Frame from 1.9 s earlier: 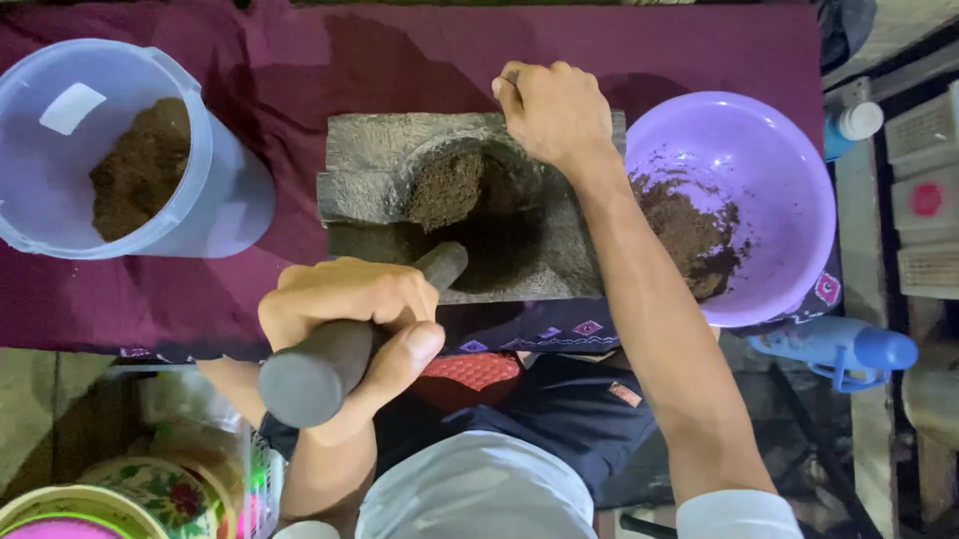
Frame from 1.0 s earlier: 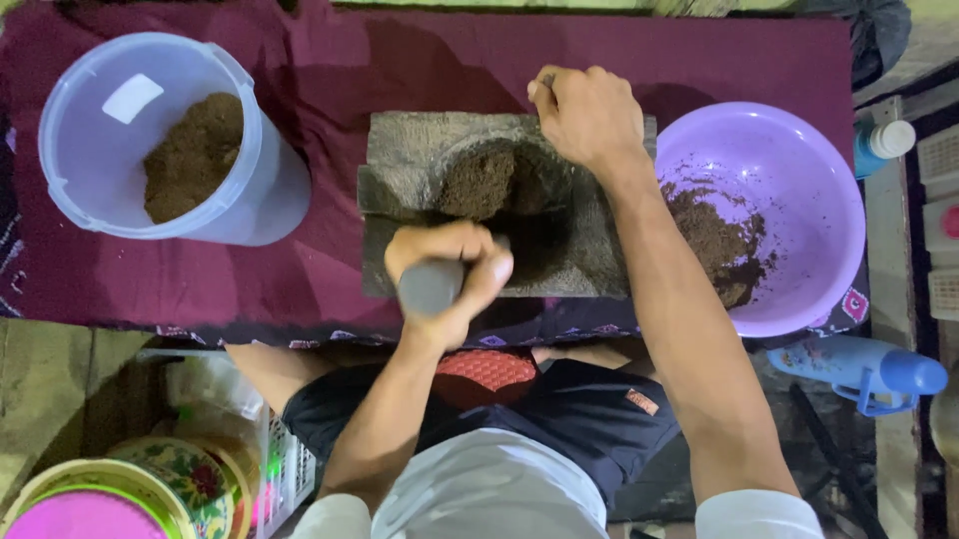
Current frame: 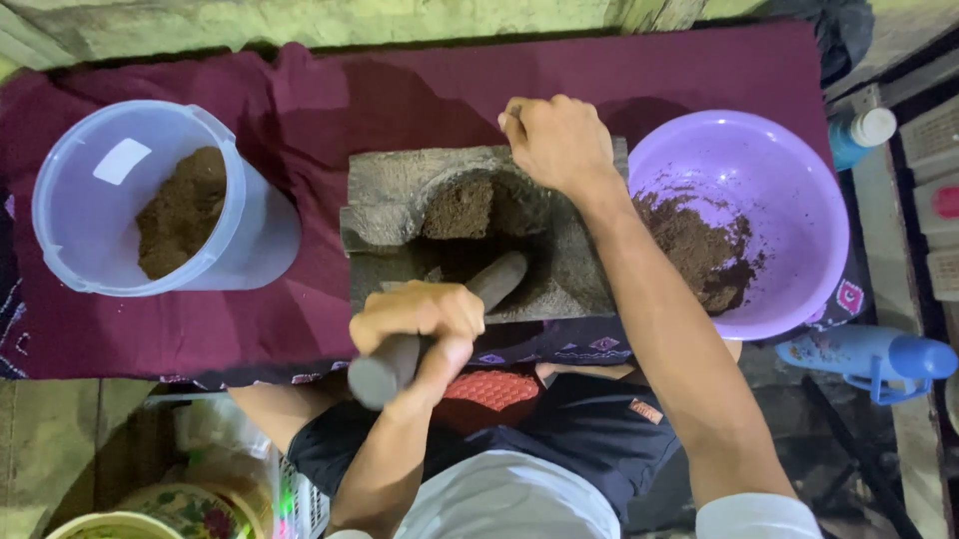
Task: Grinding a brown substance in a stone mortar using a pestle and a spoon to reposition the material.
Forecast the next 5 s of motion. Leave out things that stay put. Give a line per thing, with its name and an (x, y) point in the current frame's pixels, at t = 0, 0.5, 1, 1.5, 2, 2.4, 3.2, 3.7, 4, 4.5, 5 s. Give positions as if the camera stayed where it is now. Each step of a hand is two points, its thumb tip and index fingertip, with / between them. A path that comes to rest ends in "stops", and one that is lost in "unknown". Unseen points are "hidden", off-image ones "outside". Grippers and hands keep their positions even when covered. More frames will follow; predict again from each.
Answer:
dark gray stone pestle: (439, 328) (452, 324) (427, 356) (442, 362) (412, 335) (431, 337) (439, 273) (446, 234) (447, 232) (449, 298) (435, 285)
metal spoon: (515, 112) (508, 114) (508, 105) (506, 103) (505, 103) (507, 104) (503, 97) (508, 100) stops
left hand: (471, 348)/(454, 359) (491, 345)/(466, 357) (469, 383)/(446, 395) (497, 407)/(467, 418) (481, 339)/(463, 344) (502, 341)/(471, 356) (492, 264)/(482, 273) (500, 227)/(488, 246) (520, 238)/(483, 260) (526, 314)/(484, 317) (510, 281)/(485, 296)

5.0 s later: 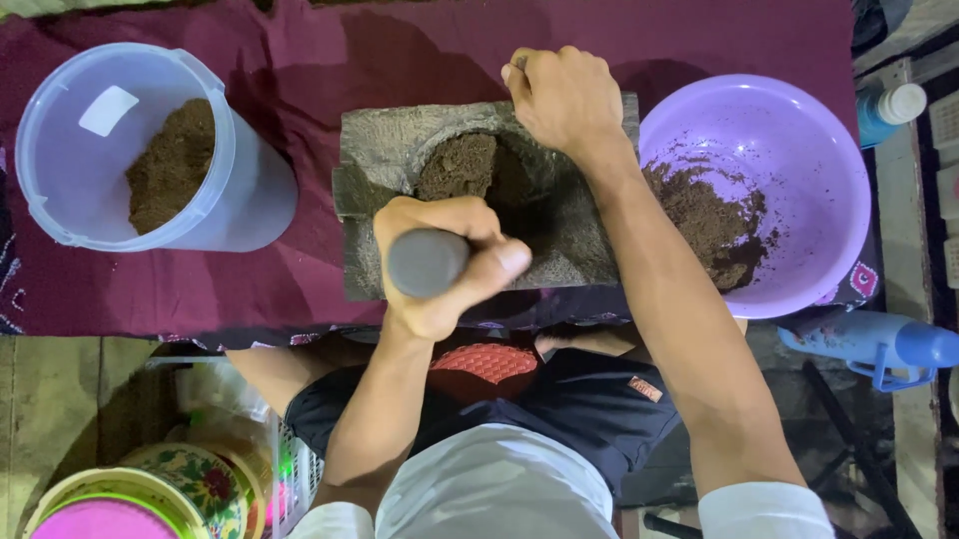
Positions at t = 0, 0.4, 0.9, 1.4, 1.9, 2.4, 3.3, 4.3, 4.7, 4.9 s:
dark gray stone pestle: (433, 262) (423, 275) (378, 276) (402, 291) (395, 285) (428, 278) (423, 288) (387, 270) (365, 317) (365, 305)
metal spoon: (520, 63) (520, 63) (521, 63) (517, 61) (518, 56) (541, 34) (528, 163) (505, 176) (492, 181) (490, 187)
left hand: (513, 259)/(486, 274) (491, 268)/(478, 279) (418, 271)/(392, 290) (466, 294)/(435, 307) (440, 279)/(415, 290) (471, 265)/(465, 279) (466, 258)/(448, 297) (424, 247)/(418, 270) (417, 290)/(383, 341) (414, 284)/(387, 327)
right hand: (517, 70)/(523, 75) (520, 69)/(526, 75) (519, 68)/(526, 80) (517, 66)/(522, 72) (517, 61)/(520, 73) (553, 20)/outside (544, 152)/(520, 154) (516, 185)/(493, 177) (491, 170)/(501, 187) (513, 174)/(514, 195)

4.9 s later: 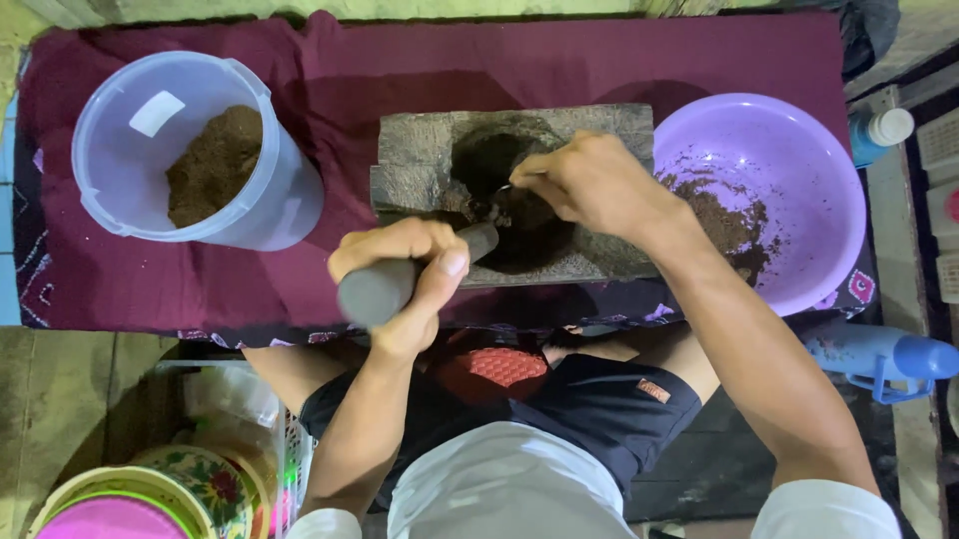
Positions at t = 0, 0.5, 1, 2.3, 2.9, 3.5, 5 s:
dark gray stone pestle: (415, 273) (412, 272) (428, 242) (403, 311) (433, 285) (450, 255) (456, 234)
metal spoon: (509, 189) (533, 168) (527, 155) (534, 165) (543, 172) (524, 144) (520, 82)
left hand: (463, 252)/(432, 296) (458, 249)/(422, 294) (481, 217)/(458, 253) (458, 289)/(440, 341) (476, 257)/(450, 304) (492, 238)/(474, 255) (493, 217)/(476, 245)
right hand: (531, 177)/(531, 197) (529, 156)/(555, 187) (537, 148)/(525, 162) (521, 168)/(529, 210) (533, 163)/(545, 202) (531, 138)/(522, 130) (530, 63)/(520, 76)

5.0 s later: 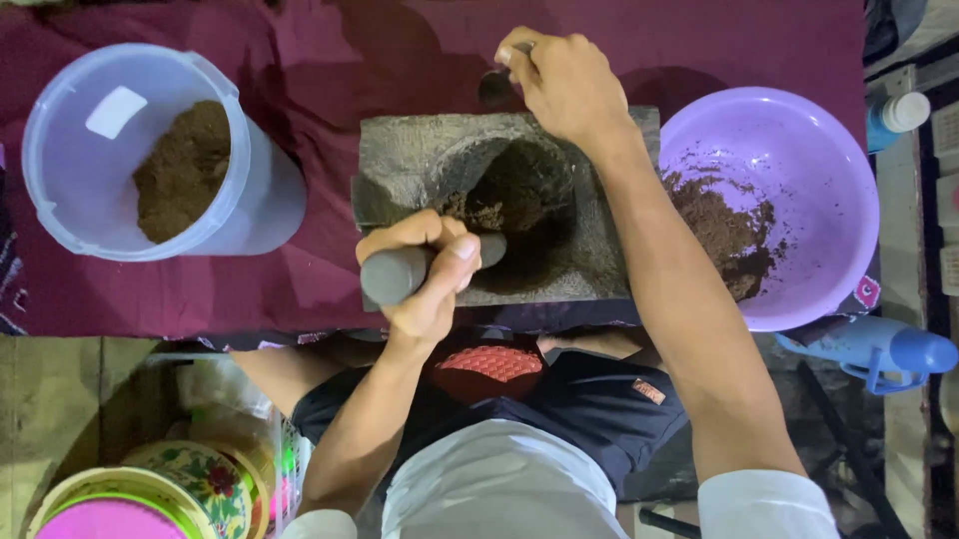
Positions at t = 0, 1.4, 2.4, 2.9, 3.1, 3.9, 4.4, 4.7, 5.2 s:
dark gray stone pestle: (429, 265) (444, 245) (437, 245) (445, 257) (432, 271) (434, 271) (425, 231) (415, 278) (445, 284)
metal spoon: (506, 72) (513, 59) (519, 52) (521, 48) (518, 47) (521, 53) (520, 46) stops
left hand: (469, 247)/(450, 275) (493, 225)/(481, 253) (498, 238)/(472, 261) (505, 248)/(475, 271) (509, 265)/(469, 294) (496, 256)/(476, 273) (465, 216)/(460, 239) (501, 289)/(460, 300) (524, 299)/(473, 299)

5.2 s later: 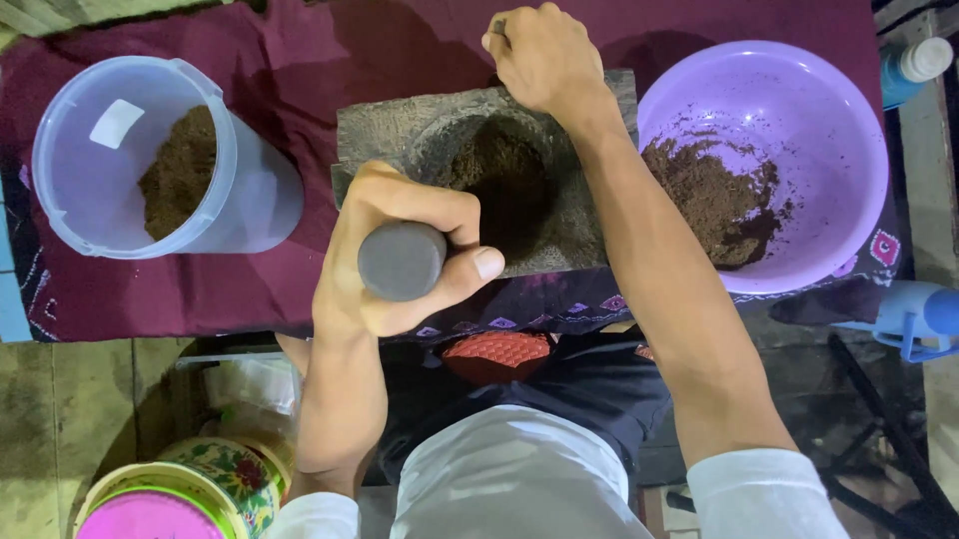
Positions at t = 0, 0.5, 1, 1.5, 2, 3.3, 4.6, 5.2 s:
dark gray stone pestle: (408, 259) (413, 267) (361, 260) (381, 276) (376, 252) (434, 249) (452, 253) (449, 244)
left hand: (486, 271)/(437, 273) (492, 267)/(441, 278) (418, 263)/(404, 268) (448, 283)/(414, 288) (446, 266)/(417, 277) (482, 242)/(475, 251) (513, 251)/(488, 261) (501, 239)/(479, 252)

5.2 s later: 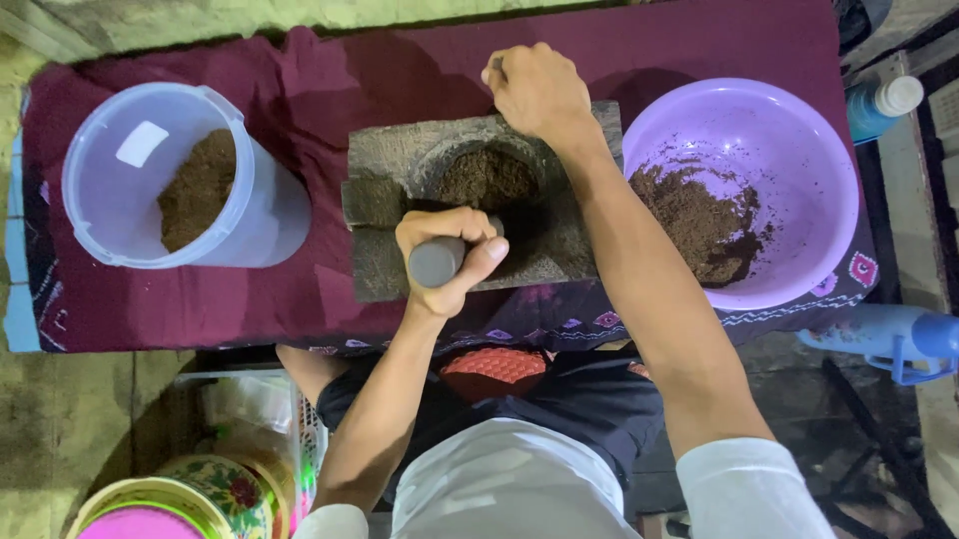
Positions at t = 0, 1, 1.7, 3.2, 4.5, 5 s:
dark gray stone pestle: (448, 255) (451, 241) (439, 272) (456, 271) (440, 205) (483, 230)
left hand: (496, 250)/(475, 262) (500, 234)/(486, 246) (470, 292)/(460, 293) (512, 270)/(474, 282) (495, 192)/(476, 211) (540, 238)/(493, 259)

